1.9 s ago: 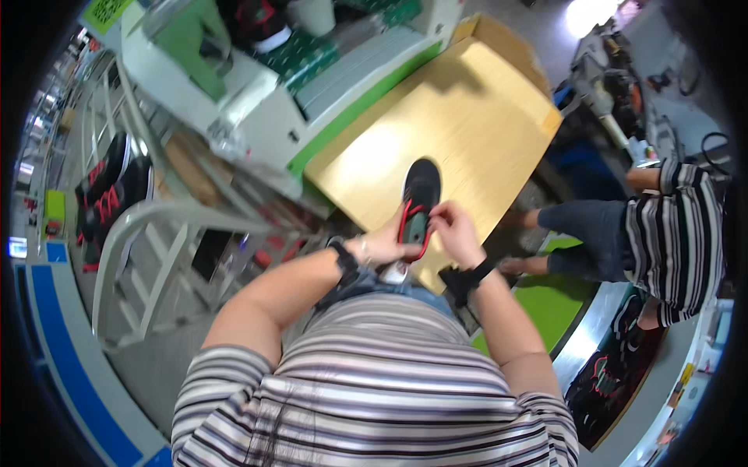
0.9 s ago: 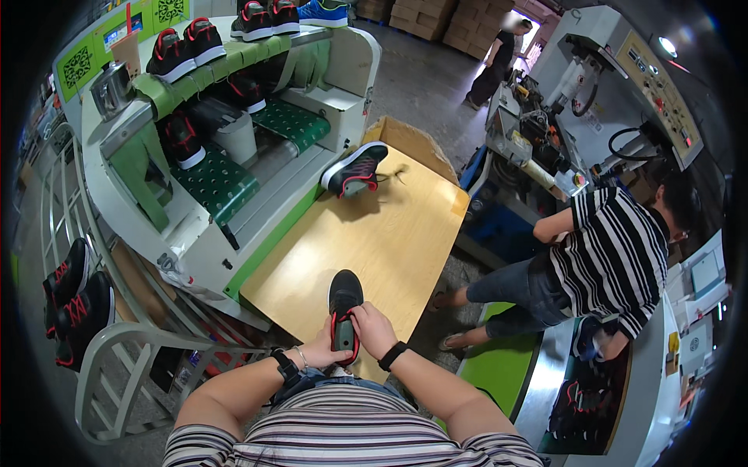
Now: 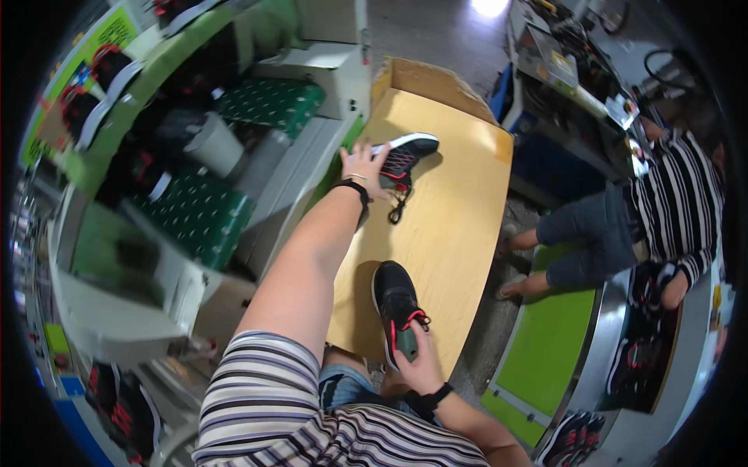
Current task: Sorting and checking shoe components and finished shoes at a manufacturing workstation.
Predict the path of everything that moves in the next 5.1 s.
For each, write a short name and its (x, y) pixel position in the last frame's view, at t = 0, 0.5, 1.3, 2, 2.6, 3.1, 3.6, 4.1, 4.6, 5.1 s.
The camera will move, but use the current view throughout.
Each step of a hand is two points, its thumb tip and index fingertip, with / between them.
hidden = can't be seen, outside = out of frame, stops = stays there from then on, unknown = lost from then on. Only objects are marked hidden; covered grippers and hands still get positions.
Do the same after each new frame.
black sneaker with red trim: (399, 311) (449, 279) (451, 289) (452, 290) (443, 324) (244, 82) (232, 97) stops
black sneaker with red trim: (402, 158) (384, 297) (391, 374) (382, 350) (360, 333) (162, 191) (150, 205) stops
black sneaker with red trim: hidden hidden hidden (387, 236) (387, 236) (387, 236) (401, 269) (412, 285) (427, 317) (434, 322)
left hand: (384, 200)/(387, 142) (384, 296)/(361, 284) (358, 319)/(359, 311) (360, 318)/(360, 307) (368, 327)/(333, 295) (203, 182)/(156, 178) (385, 287)/(360, 264) (405, 303)/(379, 263) (406, 341)/(405, 305) (401, 335)/(398, 299)
right hand: (394, 352)/(412, 320) (446, 307)/(460, 276) (444, 299)/(457, 267) (448, 299)/(459, 268) (466, 329)/(470, 288) (283, 110)/(269, 67) (418, 282)/(441, 261) (383, 291)/(377, 259) (391, 308)/(383, 293) (410, 349)/(410, 331)

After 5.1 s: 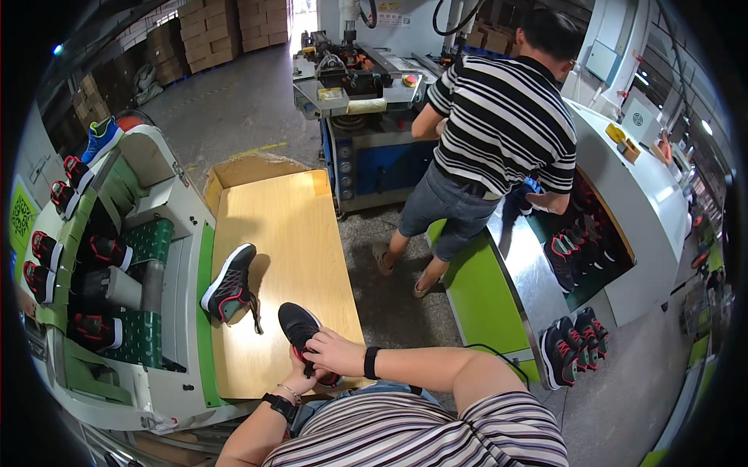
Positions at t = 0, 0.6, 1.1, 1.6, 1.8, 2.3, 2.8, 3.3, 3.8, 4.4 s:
black sneaker with red trim: (306, 339) (292, 348) (277, 349) (291, 338) (293, 341) (298, 339) (298, 337) (297, 334) (307, 330) (316, 309)
black sneaker with red trim: (230, 284) (230, 284) (240, 278) (269, 351) (268, 357) (265, 360) (264, 358) (261, 355) (263, 353) (300, 334)
black sneaker with red trim: hidden hidden hidden hidden hidden hidden (200, 298) (200, 298) (200, 298) (219, 278)
left hand: (325, 369)/(304, 344) (334, 361)/(308, 343) (251, 313)/(227, 271) (286, 365)/(269, 360) (268, 339)/(241, 330) (275, 371)/(268, 365) (259, 356)/(257, 351) (269, 369)/(264, 356) (287, 370)/(244, 358) (255, 297)/(216, 287)
right hand: (317, 371)/(306, 357) (315, 343)/(310, 341) (321, 369)/(312, 341) (329, 351)/(319, 324) (326, 352)/(316, 325) (327, 351)/(315, 323) (327, 349)/(316, 322) (330, 351)/(319, 324) (336, 337)/(334, 309) (339, 329)/(337, 300)

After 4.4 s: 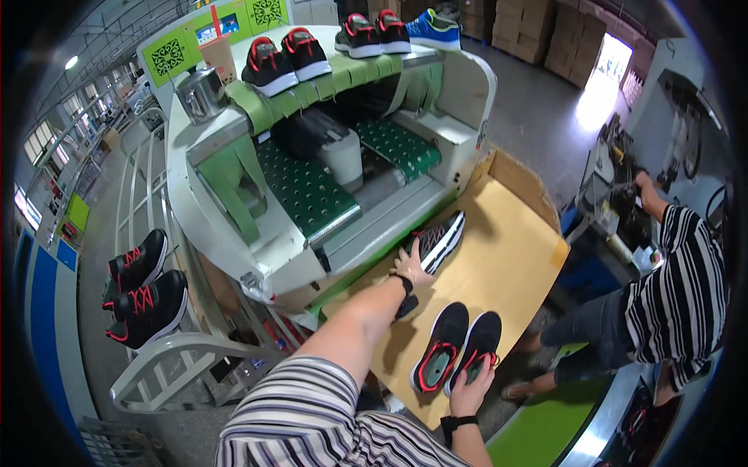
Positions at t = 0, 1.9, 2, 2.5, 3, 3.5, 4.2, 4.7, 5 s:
black sneaker with red trim: (477, 350) (477, 355) (477, 355) (496, 260) (388, 138) stops
black sneaker with red trim: (441, 348) (441, 348) (441, 348) (441, 348) (441, 348) (453, 350) (492, 343) stops
black sneaker with red trim: (436, 243) (401, 341) (402, 340) (375, 275) (310, 178) stops
black sneaker with red trim: hidden (422, 264) (422, 264) (422, 264) (422, 264) (432, 267) (456, 342) stops
left hand: (435, 280)/(414, 238) (388, 338)/(390, 319) (388, 341)/(386, 310) (370, 291)/(349, 251) (387, 216)/(378, 196) (409, 279)/(389, 262) (449, 355)/(444, 333) (439, 352)/(440, 349) (458, 342)/(459, 338)
right hand: (463, 374)/(489, 356) (459, 373)/(492, 355) (458, 375)/(493, 357) (515, 277)/(528, 257) (402, 206)/(406, 169) (450, 369)/(481, 342) (483, 358)/(510, 332) stops

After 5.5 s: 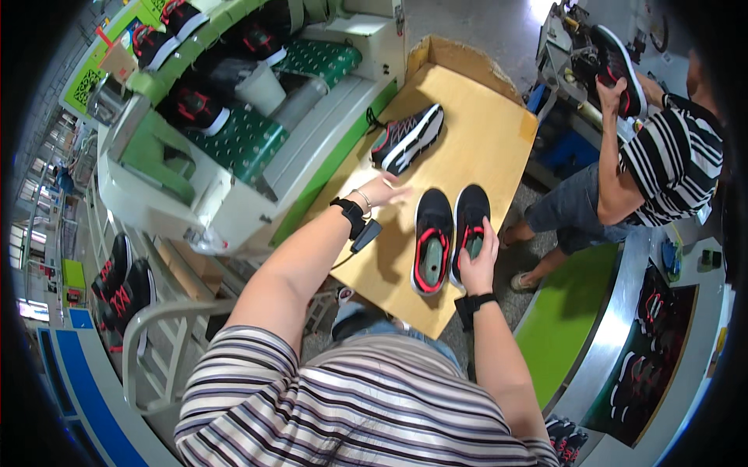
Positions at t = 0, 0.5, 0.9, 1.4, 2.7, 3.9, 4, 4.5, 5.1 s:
black sneaker with red trim: (471, 231) (471, 231) (470, 235) (471, 239) (478, 230) (264, 63) stops
black sneaker with red trim: (432, 241) (432, 241) (432, 241) (432, 241) (432, 241) (432, 241) (432, 241) (474, 255) (471, 263)
black sneaker with red trim: (407, 139) (381, 188) (375, 251) (376, 258) (372, 243) (202, 130) stops
black sneaker with red trim: hidden hidden hidden hidden (408, 142) (398, 155) (381, 183) (432, 241) (432, 239)
left hand: (416, 200)/(394, 174) (367, 225)/(370, 192) (379, 269)/(363, 240) (388, 230)/(391, 221) (376, 262)/(348, 223) (337, 243)/(319, 217) (348, 218)/(334, 203) (441, 265)/(416, 220) (445, 274)/(419, 222)
right hand: (468, 251)/(487, 220) (469, 253)/(488, 221) (469, 249)/(489, 217) (469, 248)/(491, 216) (483, 243)/(509, 228) (395, 161)/(418, 132) (397, 194)/(420, 155) (463, 275)/(493, 255) (465, 245)/(470, 238)

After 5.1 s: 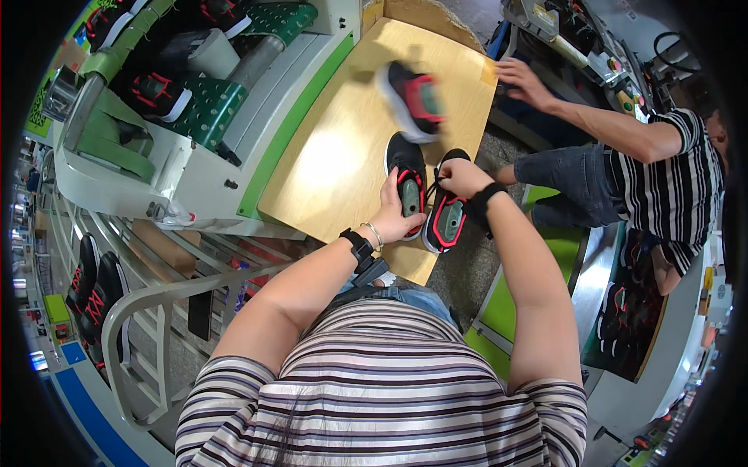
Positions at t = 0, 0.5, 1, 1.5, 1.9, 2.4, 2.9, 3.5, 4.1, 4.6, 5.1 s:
black sneaker with red trim: (448, 204) (451, 200) (450, 198) (458, 198) (458, 187) (430, 208) (428, 206) (428, 208) (429, 200) (426, 201) (422, 145)
black sneaker with red trim: (411, 102) (411, 102) (411, 102) (344, 123) (341, 155) (338, 212) (335, 212) (336, 211) (334, 208) (334, 209) (315, 195)
left hand: (423, 217)/(390, 167) (424, 216)/(391, 169) (421, 215)/(393, 168) (336, 138)/(310, 119) (330, 177)/(317, 135) (316, 209)/(305, 199) (328, 225)/(327, 219) (335, 200)/(322, 191) (342, 229)/(323, 201) (333, 197)/(323, 182) (315, 200)/(295, 180)
right hand: (440, 187)/(443, 179) (467, 191)/(467, 190) (462, 219)/(464, 208) (456, 191)/(461, 177) (425, 198)/(455, 182) (425, 223)/(450, 196) (424, 221)/(451, 194) (424, 223)/(451, 194) (431, 234)/(457, 199) (429, 232)/(455, 198) (447, 170)/(469, 142)

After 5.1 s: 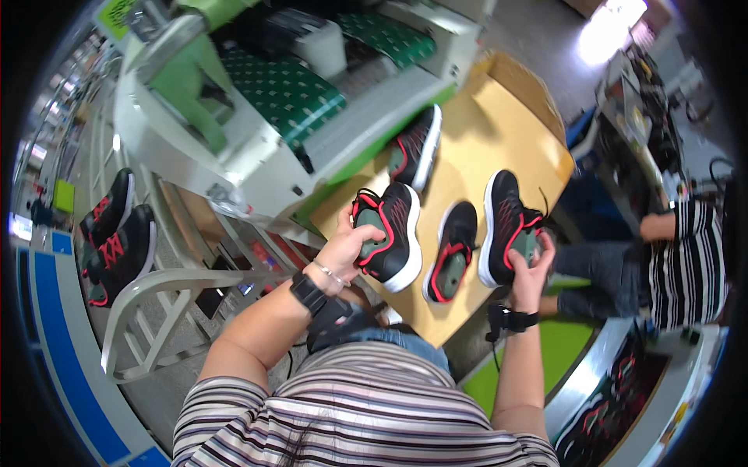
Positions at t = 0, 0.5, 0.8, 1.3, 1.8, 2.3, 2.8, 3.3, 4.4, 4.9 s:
black sneaker with red trim: (510, 229) (373, 6) (364, 7) (364, 7) hidden hidden hidden hidden hidden hidden
black sneaker with red trim: (451, 251) (451, 251) (463, 237) (465, 240) (469, 243) (468, 241) (476, 249) (502, 256) (498, 263) (498, 263)
black sneaker with red trim: (388, 235) (272, 54) (260, 53) stops
black sneaker with red trim: (416, 147) (416, 147) (416, 147) (428, 135) (409, 239) (408, 243) (411, 240) (468, 255) (461, 257) (461, 257)
black sneaker with red trim: hidden hidden (490, 152) (490, 152) (490, 152) (490, 152) (490, 152) (490, 152) (393, 260) (397, 264)
left hand: (383, 235)/(366, 202) (310, 56)/(253, 47) (398, 189)/(390, 161) (412, 134)/(399, 137) (411, 214)/(396, 206) (396, 256)/(400, 251) (397, 244)/(404, 236) (468, 295)/(464, 238) (371, 261)/(368, 254) (373, 285)/(387, 272)
right hand: (513, 250)/(542, 229) (390, 49)/(398, 7) (439, 269)/(470, 224) (453, 262)/(490, 238) (458, 261)/(494, 238) (455, 260)/(491, 237) (474, 267)/(507, 248) (486, 284)/(521, 264) stops

